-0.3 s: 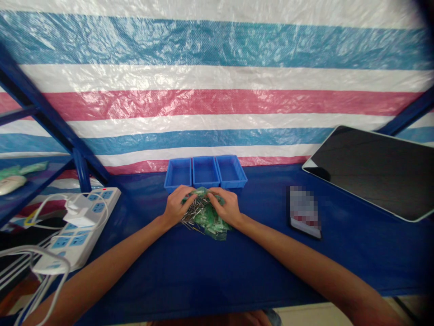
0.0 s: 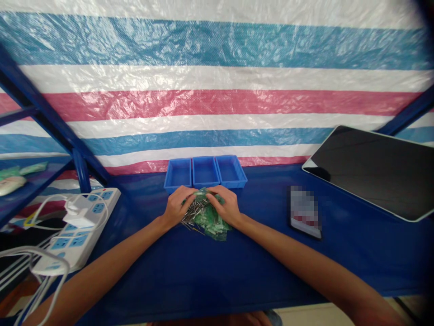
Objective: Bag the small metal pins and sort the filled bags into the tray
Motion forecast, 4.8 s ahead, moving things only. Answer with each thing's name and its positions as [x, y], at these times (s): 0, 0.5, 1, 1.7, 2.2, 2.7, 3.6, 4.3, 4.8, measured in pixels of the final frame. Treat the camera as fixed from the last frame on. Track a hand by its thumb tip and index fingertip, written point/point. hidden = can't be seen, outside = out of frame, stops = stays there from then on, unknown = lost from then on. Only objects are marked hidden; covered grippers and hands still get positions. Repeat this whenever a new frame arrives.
small green plastic bag of pins: [201, 193] [199, 191] [202, 170] stops
left hand: [194, 198]/[198, 193] [189, 195]/[191, 186] [186, 192]/[187, 185] [190, 193]/[193, 187] [196, 199]/[197, 196] [195, 197]/[195, 195] [194, 197]/[195, 195] [189, 198]/[197, 194] [190, 197]/[198, 193]
right hand: [209, 197]/[205, 193] [203, 194]/[203, 197] [210, 185]/[208, 184] [211, 189]/[209, 190] [209, 192]/[204, 190] [207, 195]/[205, 196] [206, 198]/[204, 197] [210, 194]/[208, 183] [213, 194]/[204, 190]

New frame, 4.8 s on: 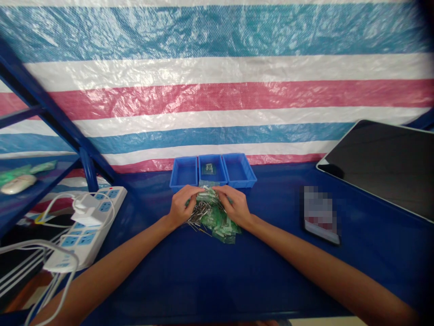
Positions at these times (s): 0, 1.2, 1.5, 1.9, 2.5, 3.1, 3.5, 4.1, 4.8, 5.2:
right hand: [221, 194]/[211, 190] [216, 197]/[213, 193] [216, 198]/[212, 194] [216, 197]/[213, 195] [216, 198]/[213, 196] [215, 198]/[214, 199] [215, 198]/[214, 199] [216, 197]/[213, 196] [217, 195]/[212, 191] [216, 195]/[213, 195]

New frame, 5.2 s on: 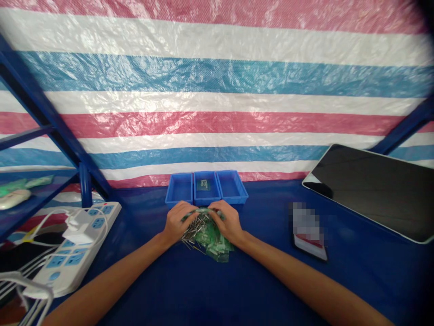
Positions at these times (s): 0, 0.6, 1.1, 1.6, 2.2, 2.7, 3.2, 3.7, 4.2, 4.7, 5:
small green plastic bag of pins: [203, 210] [200, 203] [202, 208] [211, 187] [206, 193] stops
left hand: [197, 215]/[199, 212] [191, 213]/[197, 208] [193, 213]/[198, 207] [191, 210]/[192, 199] [192, 210]/[196, 206] [193, 211]/[198, 211] [193, 211]/[199, 211] [199, 213]/[202, 210] [199, 214]/[201, 212] stops
right hand: [211, 212]/[208, 211] [213, 212]/[205, 207] [210, 213]/[205, 207] [220, 195]/[216, 188] [209, 211]/[209, 211] [210, 220]/[210, 214] [208, 210]/[210, 209] stops

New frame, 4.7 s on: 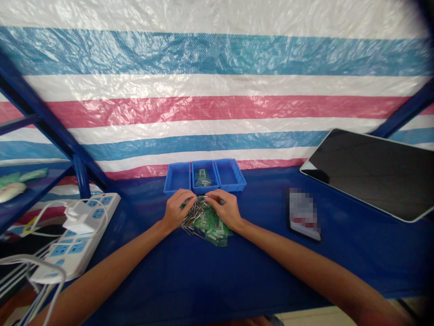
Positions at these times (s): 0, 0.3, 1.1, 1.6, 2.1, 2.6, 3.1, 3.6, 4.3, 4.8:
right hand: [207, 199]/[205, 198] [208, 198]/[206, 200] [208, 199]/[206, 196] [207, 200]/[205, 200] [206, 201]/[202, 200] [207, 199]/[204, 200] [207, 200]/[204, 201] [208, 200]/[205, 200] [202, 209]/[199, 207] [208, 200]/[206, 200]

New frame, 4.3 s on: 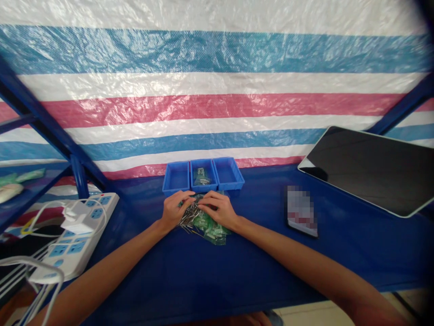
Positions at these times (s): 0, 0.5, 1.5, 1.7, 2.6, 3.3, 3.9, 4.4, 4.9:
small metal pin: [197, 203] [201, 196] stops
right hand: [201, 207]/[198, 205] [206, 198]/[204, 199] stops

